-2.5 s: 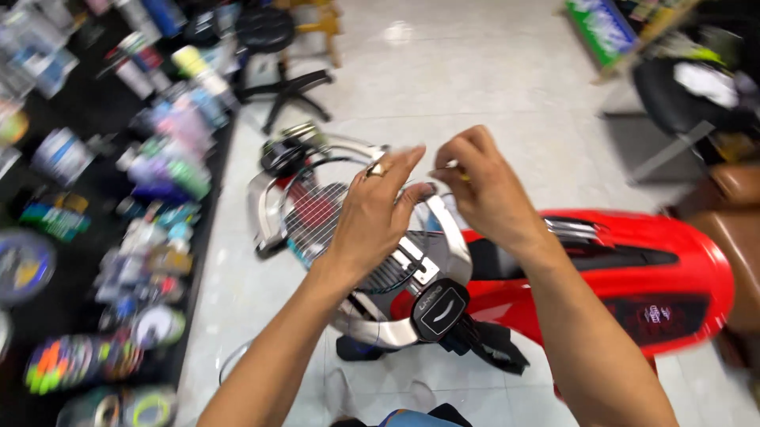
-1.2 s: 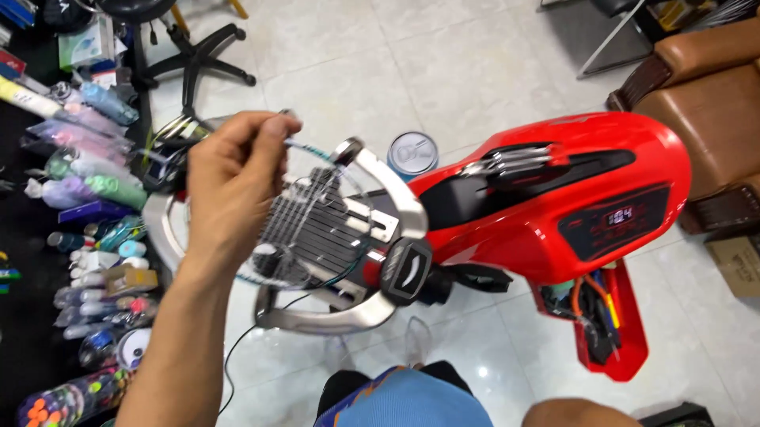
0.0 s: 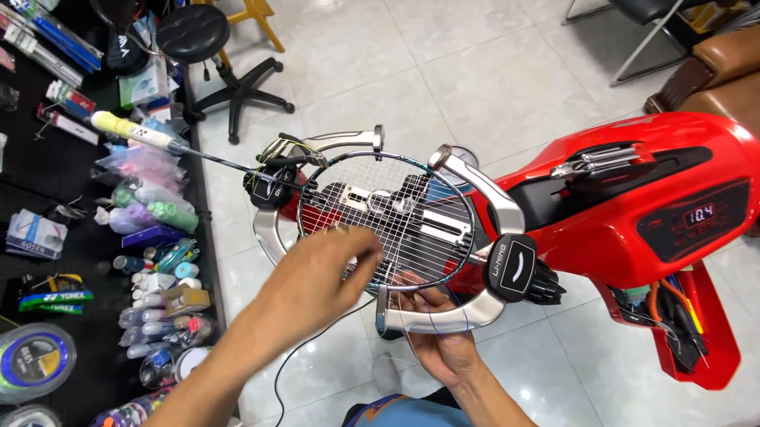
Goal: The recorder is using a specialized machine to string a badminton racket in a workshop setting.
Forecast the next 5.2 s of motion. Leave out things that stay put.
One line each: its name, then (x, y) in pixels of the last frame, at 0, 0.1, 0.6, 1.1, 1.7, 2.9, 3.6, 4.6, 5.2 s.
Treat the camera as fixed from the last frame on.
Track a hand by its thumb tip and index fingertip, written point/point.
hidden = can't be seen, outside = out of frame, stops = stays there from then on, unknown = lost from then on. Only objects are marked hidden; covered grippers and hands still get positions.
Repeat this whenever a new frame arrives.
thin racket string: (410, 318) (408, 315) (416, 317) (417, 317) (416, 320) (415, 321) (418, 322) (427, 320) (429, 321)
left hand: (376, 256)/(374, 250) (377, 275)/(371, 267) (390, 293)/(382, 288) (385, 298)/(380, 284) (390, 305)/(386, 294) (388, 309)/(385, 300) (393, 309)/(404, 274) (419, 305)/(410, 268) (422, 303)/(412, 258)
right hand: (422, 299)/(414, 278) (425, 304)/(418, 284) (420, 308)/(413, 289) (415, 308)/(410, 290) (415, 309)/(408, 293) (428, 330)/(407, 294) (427, 304)/(406, 282) (424, 309)/(411, 271) (445, 328)/(412, 264)

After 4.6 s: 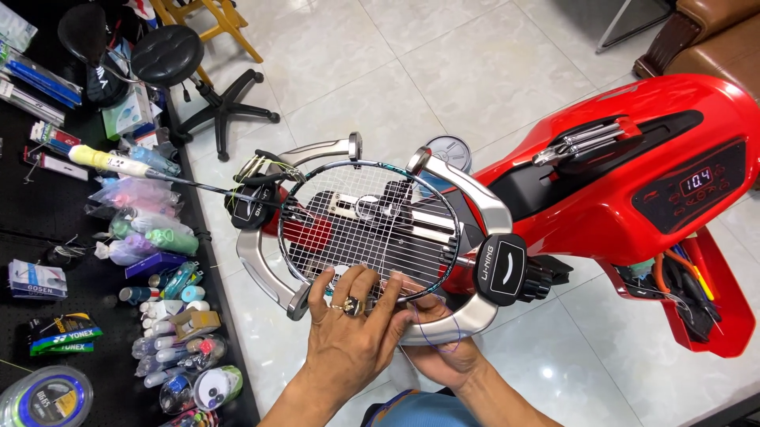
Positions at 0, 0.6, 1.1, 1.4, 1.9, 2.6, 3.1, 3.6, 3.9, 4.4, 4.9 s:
silver rotating racket mount of the stringing machine: (373, 237) (368, 238) (368, 239) (367, 240) (367, 243) (368, 247) (370, 251) (370, 253) (370, 255) stops
thin racket string: (422, 330) (423, 331) (424, 334) (423, 336) (420, 340) (415, 346) (409, 350) (399, 357) (395, 362) (388, 367) (378, 368)
left hand: (409, 317)/(396, 279) (412, 315)/(397, 269) (414, 320)/(396, 265) (411, 318)/(397, 261) (408, 317)/(399, 258) (406, 322)/(399, 257) (407, 339)/(402, 257) (405, 345)/(403, 261) (405, 345)/(400, 263) (399, 355)/(401, 259) (387, 367)/(402, 259)
right hand: (418, 318)/(402, 279) (439, 337)/(401, 272) (412, 318)/(397, 266) (415, 322)/(400, 276) (402, 318)/(395, 261) (399, 330)/(393, 260) (391, 337)/(395, 255) (386, 338)/(394, 256) (393, 340)/(392, 254) (390, 350)/(391, 250) (375, 345)/(393, 250)

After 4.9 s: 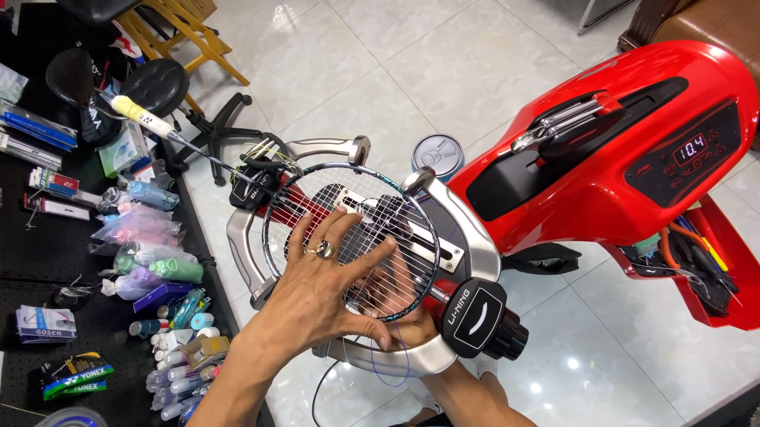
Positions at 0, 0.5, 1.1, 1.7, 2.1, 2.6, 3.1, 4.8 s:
silver rotating racket mount of the stringing machine: (359, 251) (358, 252) (358, 253) (360, 257) (359, 255) (358, 255) (358, 255) (344, 254)
thin racket string: (382, 358) (378, 359) (379, 360) (374, 366) (370, 366) (365, 365) (363, 363) (355, 360)
left hand: (389, 354)/(393, 246) (393, 334)/(394, 243) (388, 285)/(392, 234) (392, 276)/(399, 234) (391, 272)/(401, 227) (409, 267)/(403, 227) (411, 274)/(408, 224) (328, 320)/(318, 281)
right hand: (377, 336)/(388, 244) (371, 323)/(390, 236) (362, 311)/(391, 232) (378, 282)/(397, 229) (368, 296)/(399, 223) (381, 278)/(395, 232) (407, 256)/(417, 222) unknown

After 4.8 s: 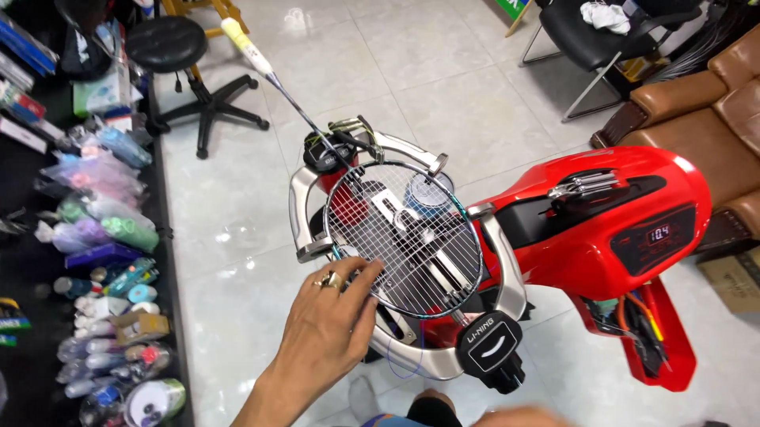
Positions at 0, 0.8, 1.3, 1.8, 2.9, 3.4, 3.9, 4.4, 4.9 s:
thin racket string: (395, 346) (410, 258) (409, 257) (410, 259) (415, 266) (414, 267) (420, 265) (478, 235) (476, 237)
left hand: (374, 304)/(376, 266) (360, 307)/(358, 298) (364, 308)/(359, 294) (355, 308)/(358, 296) (371, 303)/(362, 307) (373, 303)/(363, 306) (374, 305)/(363, 307) (408, 277)/(398, 264) (452, 245)/(454, 236)

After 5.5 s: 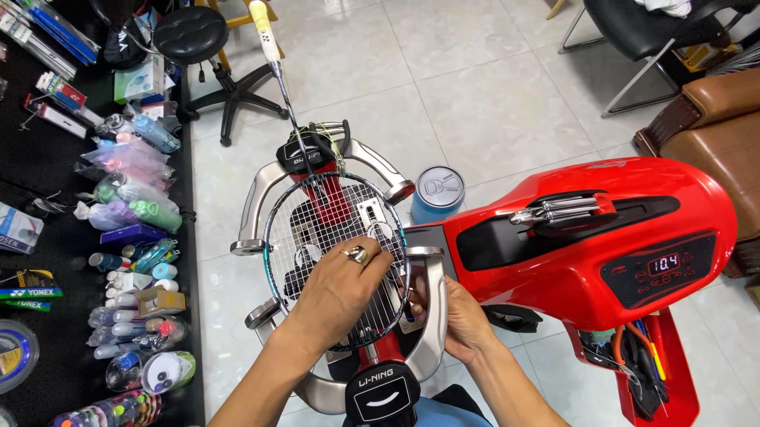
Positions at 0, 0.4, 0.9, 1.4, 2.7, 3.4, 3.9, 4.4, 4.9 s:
thin racket string: (400, 273) (403, 279) (400, 284) (398, 293) (412, 281) (406, 273) (399, 276) (415, 284) (363, 281)
left hand: (373, 276)/(387, 259) (389, 289)/(397, 268) (382, 287)/(392, 265) (390, 296)/(388, 278) (402, 284)/(405, 268) (389, 262)/(386, 265) (374, 277)/(371, 278) (373, 282)/(370, 280) (350, 289)/(352, 283)
right hand: (423, 283)/(415, 279) (411, 284)/(401, 277) (429, 271)/(412, 272) (428, 271)/(418, 267) (412, 285)/(406, 274) (428, 285)/(434, 272) (424, 284)/(426, 283) (461, 287)/(450, 292) (370, 294)/(366, 287)

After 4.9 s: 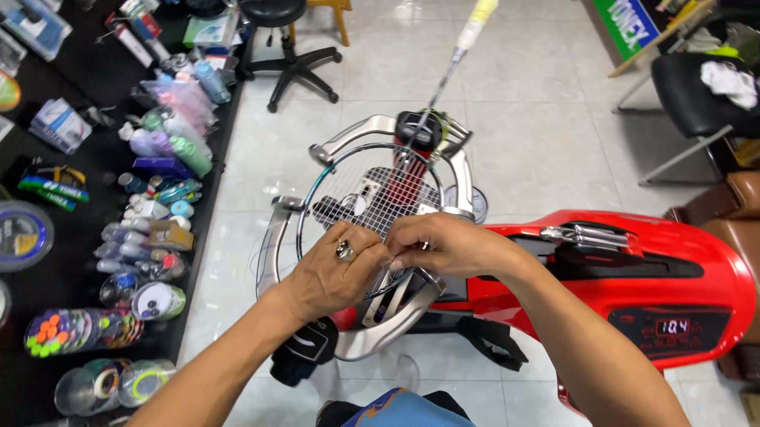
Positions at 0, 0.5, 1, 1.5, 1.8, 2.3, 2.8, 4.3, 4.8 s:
badminton racket: (378, 211) (376, 211) (400, 213) (403, 233) (408, 241) (411, 244) (411, 246) (411, 244) (405, 241)
silver rotating racket mount of the stringing machine: (369, 234) (366, 230) (384, 228) (390, 242) (396, 250) (399, 251) (400, 252) (400, 250) (395, 247)
thin racket string: (392, 254) (362, 282) (360, 283) (354, 280) (357, 283) (355, 281) (355, 280) (352, 283) (342, 281)
left hand: (378, 257)/(383, 251) (390, 355)/(396, 351) (365, 300)/(363, 275) (341, 300)/(345, 276) (341, 301)/(345, 277) (334, 297)/(341, 277) (334, 294)/(340, 275) (334, 293)/(341, 275) (326, 294)/(299, 276)
right hand: (395, 268)/(392, 262) (368, 280)/(359, 276) (364, 281)/(359, 285) (358, 277)/(358, 269) (359, 280)/(361, 273) (362, 279)/(362, 272) (359, 277)/(359, 271) (353, 279)/(357, 271) (352, 274)/(358, 266)

